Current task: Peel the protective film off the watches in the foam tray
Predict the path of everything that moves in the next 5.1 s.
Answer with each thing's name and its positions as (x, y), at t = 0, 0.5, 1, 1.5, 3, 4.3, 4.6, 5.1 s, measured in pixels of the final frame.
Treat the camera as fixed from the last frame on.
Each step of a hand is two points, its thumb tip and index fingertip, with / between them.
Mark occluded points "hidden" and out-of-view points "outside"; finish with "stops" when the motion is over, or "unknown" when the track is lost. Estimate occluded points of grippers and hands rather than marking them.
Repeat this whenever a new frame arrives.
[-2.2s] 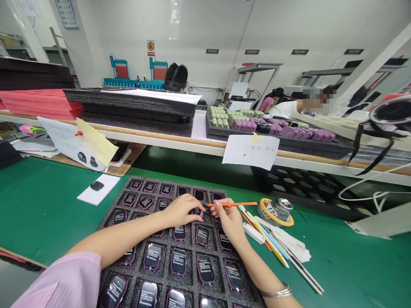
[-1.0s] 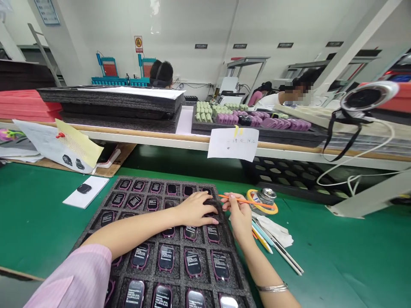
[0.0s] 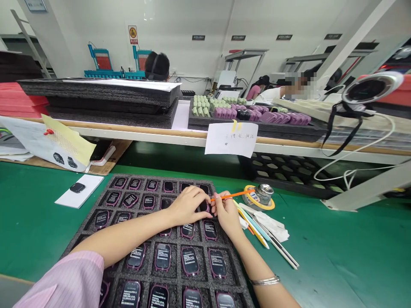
orange plastic pry stick: (232, 195) (245, 206) (236, 211) (236, 212) (214, 211) (192, 212) (193, 205) (188, 189)
purple smartwatch: (164, 227) (164, 227) (164, 227) hidden hidden (162, 226) (165, 223) (165, 214)
purple smartwatch: (162, 258) (162, 258) (162, 258) (162, 258) (162, 258) (162, 258) (162, 258) (163, 227)
left hand: (214, 221)/(210, 206) (214, 242)/(213, 227) (213, 244)/(209, 216) (214, 245)/(203, 225) (183, 245)/(175, 227) (168, 247)/(165, 218) (168, 240)/(167, 216) (169, 235)/(169, 226)
right hand: (215, 193)/(216, 200) (228, 202)/(226, 208) (220, 210)/(218, 217) (219, 210)/(218, 219) (194, 213)/(198, 220) (173, 215)/(175, 222) (176, 206)/(178, 213) (173, 190)/(177, 194)

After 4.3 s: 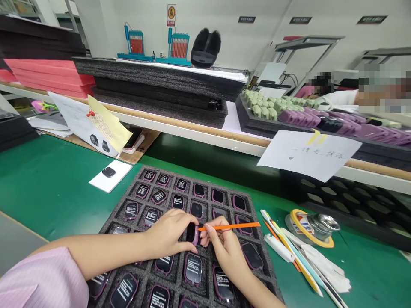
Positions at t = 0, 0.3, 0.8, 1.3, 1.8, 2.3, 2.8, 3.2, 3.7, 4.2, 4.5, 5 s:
orange plastic pry stick: (229, 227) (231, 218) (226, 198) (229, 229) (227, 230) (249, 230) (272, 247) (258, 243) (258, 243) (308, 254) (305, 257) (294, 252)
purple smartwatch: (191, 232) (194, 229) (195, 219) (195, 211) stops
purple smartwatch: (193, 269) (193, 269) (193, 233) (188, 236) (188, 235) (193, 238) hidden hidden hidden (194, 235) stops
purple smartwatch: (223, 283) (223, 283) (223, 283) (223, 283) (223, 283) (223, 283) (217, 250) (216, 247) (216, 245) hidden hidden hidden
left hand: (196, 256)/(196, 224) (196, 248)/(197, 221) (201, 245)/(200, 235) (193, 252)/(194, 237) (190, 254)/(193, 225) (202, 261)/(203, 232) (222, 267)/(225, 246) (219, 262)/(221, 240) (218, 262)/(219, 237) (260, 286)/(255, 254) (251, 271)/(252, 254) (247, 270)/(248, 243)
right hand: (207, 224)/(205, 230) (210, 215)/(208, 221) (209, 196)/(208, 199) (208, 225)/(208, 227) (204, 227)/(204, 231) (222, 224)/(220, 225) (244, 235)/(238, 236) (236, 236)/(232, 242) (234, 238)/(230, 244) (283, 238)/(269, 235) (275, 242)/(265, 246) (268, 241)/(261, 247)

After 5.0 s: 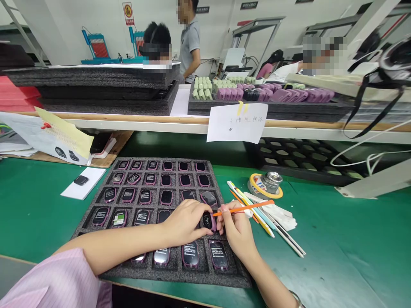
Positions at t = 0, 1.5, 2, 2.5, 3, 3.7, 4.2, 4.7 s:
orange plastic pry stick: (243, 209) (265, 249) (271, 251) (229, 241) (228, 244) (194, 240) (198, 245) (166, 237)
purple smartwatch: (135, 251) (135, 251) (135, 251) (135, 251) (135, 251) (135, 252) (135, 252) (124, 252)
left hand: (212, 235)/(210, 212) (222, 277)/(218, 248) (208, 286)/(198, 255) (188, 267)/(192, 256) (188, 275)/(182, 247) (160, 268)/(162, 251) (151, 270)/(144, 250) (133, 270)/(132, 256)
right hand: (222, 206)/(222, 214) (235, 241)/(237, 251) (239, 243)/(240, 253) (203, 239)/(202, 245) (202, 242)/(202, 251) (170, 242)/(169, 246) (167, 242)/(167, 244) (144, 241)/(144, 246)

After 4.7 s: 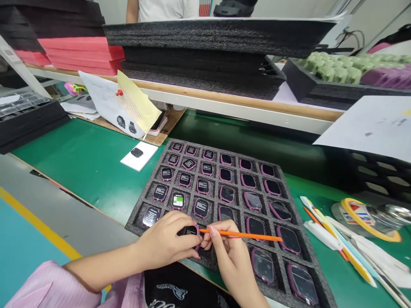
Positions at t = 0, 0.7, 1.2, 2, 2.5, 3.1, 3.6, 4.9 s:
orange plastic pry stick: (241, 235) (243, 241) (237, 239) (207, 223) (185, 202) (179, 208) (179, 207) (181, 181)
purple smartwatch: (151, 216) (151, 216) hidden hidden (147, 221) (141, 219) (142, 214) (146, 222)
purple smartwatch: (160, 192) (160, 192) (160, 192) (160, 192) (160, 192) (160, 192) (160, 192) (150, 192)
left hand: (200, 254)/(196, 239) (199, 260)/(195, 228) (178, 251)/(176, 228) (169, 245)/(164, 219) (156, 239)/(157, 218) (148, 232)/(147, 213) (151, 225)/(152, 204) (158, 205)/(156, 183)
right hand: (211, 230)/(207, 233) (211, 236)/(209, 239) (200, 229)/(197, 227) (180, 221)/(178, 225) (160, 205)/(168, 210) (155, 209)/(162, 215) (158, 207)/(164, 213) (161, 182)/(167, 186)

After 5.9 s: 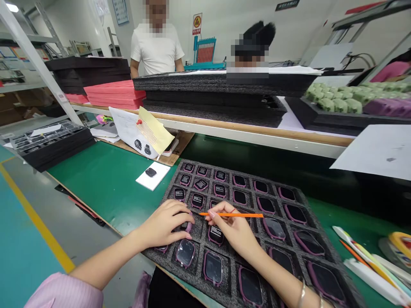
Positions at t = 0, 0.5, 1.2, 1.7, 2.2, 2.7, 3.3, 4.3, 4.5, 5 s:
orange plastic pry stick: (231, 215) (221, 216) (260, 217) (251, 219) (260, 216) (245, 194) (245, 197) (218, 186) stops
purple smartwatch: (198, 201) (198, 201) (198, 201) (198, 201) hidden hidden hidden (187, 198) stops
left hand: (193, 239)/(193, 221) (192, 237)/(190, 215) (219, 252)/(221, 233) (218, 248)/(219, 226) (225, 218)/(223, 209) (220, 220)/(218, 205) (217, 211)/(207, 198) (197, 209)/(195, 197) (197, 211)/(197, 197) (199, 212)/(190, 191)
right hand: (209, 210)/(210, 214) (200, 213)/(202, 219) (234, 212)/(231, 218) (229, 217)/(227, 225) (239, 212)/(235, 219) (230, 190)/(227, 196) (227, 194)/(226, 201) (203, 185)/(203, 190) stops

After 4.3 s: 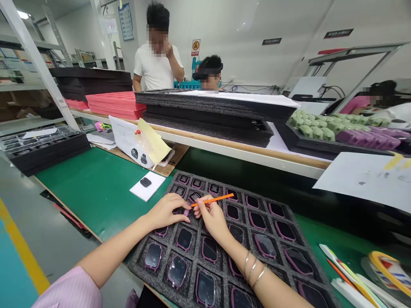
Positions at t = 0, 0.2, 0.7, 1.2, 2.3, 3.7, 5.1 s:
orange plastic pry stick: (213, 200) (212, 200) (212, 201) (208, 195) (196, 188) (199, 186) (221, 188)
purple smartwatch: (182, 210) (183, 211) (185, 211) (191, 216) stops
left hand: (191, 223)/(190, 211) (191, 225)/(191, 210) (193, 227)/(185, 204) (175, 215)/(173, 206) (178, 212)/(176, 199) (185, 199)/(183, 183) (198, 205)/(198, 196)
right hand: (198, 199)/(198, 203) (198, 199)/(198, 204) (196, 200)/(198, 206) (192, 194)/(191, 198) (183, 187)/(185, 192) (187, 182)/(187, 187) (209, 184)/(207, 190)

